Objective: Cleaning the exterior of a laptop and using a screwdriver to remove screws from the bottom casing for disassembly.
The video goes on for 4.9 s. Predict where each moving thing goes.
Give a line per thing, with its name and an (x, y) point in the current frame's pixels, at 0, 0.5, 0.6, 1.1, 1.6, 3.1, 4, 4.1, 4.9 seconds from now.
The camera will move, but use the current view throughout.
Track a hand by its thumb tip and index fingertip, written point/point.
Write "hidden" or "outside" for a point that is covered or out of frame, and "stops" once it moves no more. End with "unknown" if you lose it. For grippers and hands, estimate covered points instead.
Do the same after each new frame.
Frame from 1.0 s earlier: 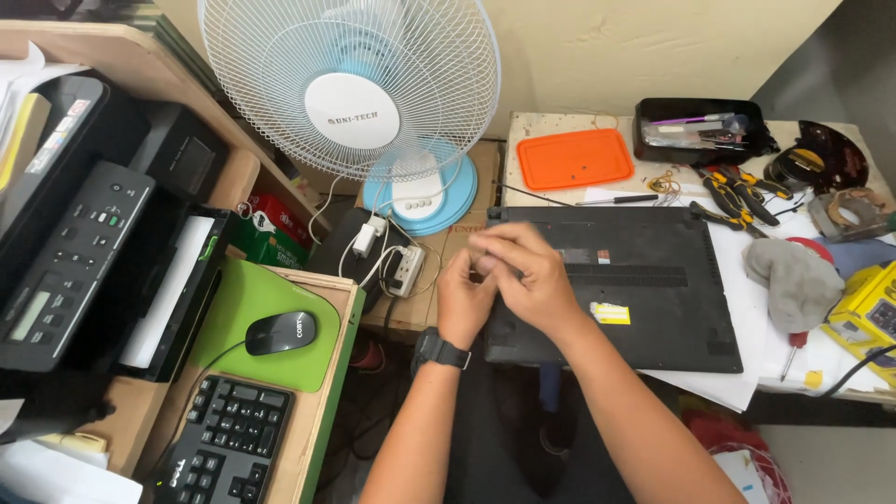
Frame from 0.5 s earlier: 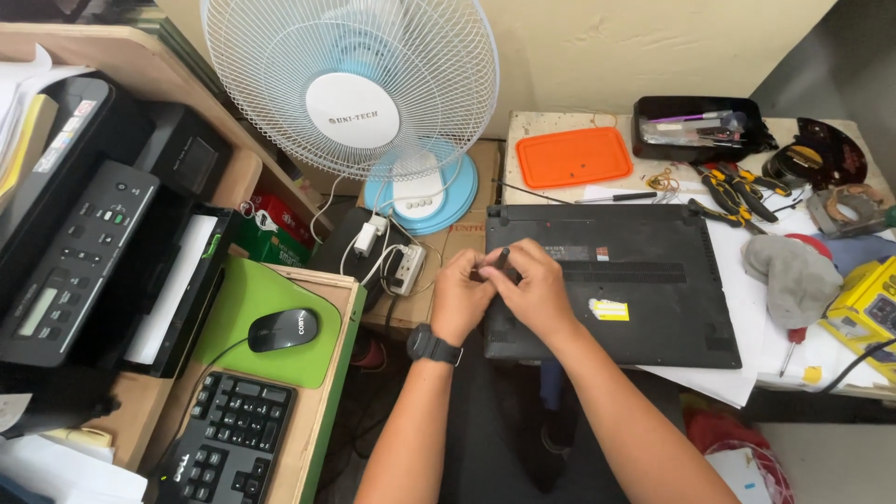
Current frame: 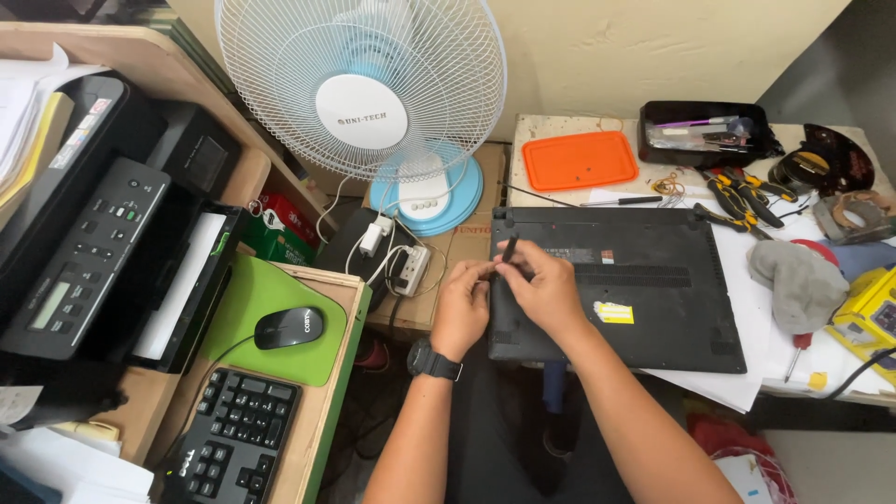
black precision screwdriver: (507, 253) (510, 248) (511, 250) (506, 257) (510, 253) (639, 263) hidden hidden (624, 278)
left hand: (482, 282)/(497, 264) (485, 281)/(493, 263) (485, 281)/(493, 263) (484, 281)/(495, 266) (485, 280)/(497, 269) (562, 280)/(591, 260) (615, 290)/(614, 293) (616, 289)/(612, 294) (612, 302)/(611, 280)
right hand: (500, 265)/(497, 248) (505, 262)/(501, 243) (506, 263)/(500, 246) (493, 268)/(491, 252) (491, 273)/(498, 256) (624, 279)/(668, 226) (637, 266)/(618, 252) (630, 270)/(625, 253) (612, 283)/(614, 265)

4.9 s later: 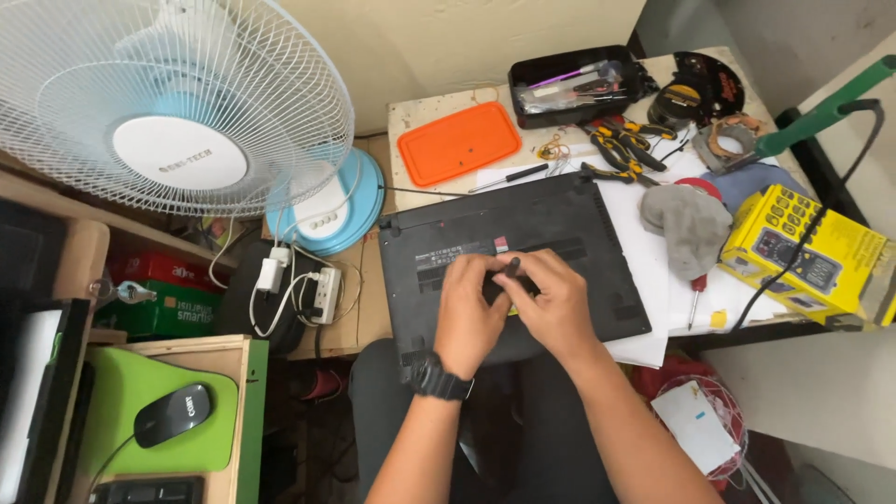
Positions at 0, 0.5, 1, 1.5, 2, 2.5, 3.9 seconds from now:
black precision screwdriver: (511, 267) (513, 254) (602, 228) (660, 219) (642, 222) (639, 222) (629, 213)
left hand: (511, 290)/(504, 269) (519, 309)/(496, 258) (517, 307)/(496, 256) (521, 300)/(501, 263) (522, 300)/(503, 263) (575, 266)/(573, 239) (609, 229)/(604, 233)
right hand: (502, 275)/(498, 257) (504, 273)/(501, 245) (583, 239)/(600, 204) (638, 233)/(688, 178) (625, 223)/(628, 209) (623, 216)/(625, 204) (613, 227)/(626, 208)

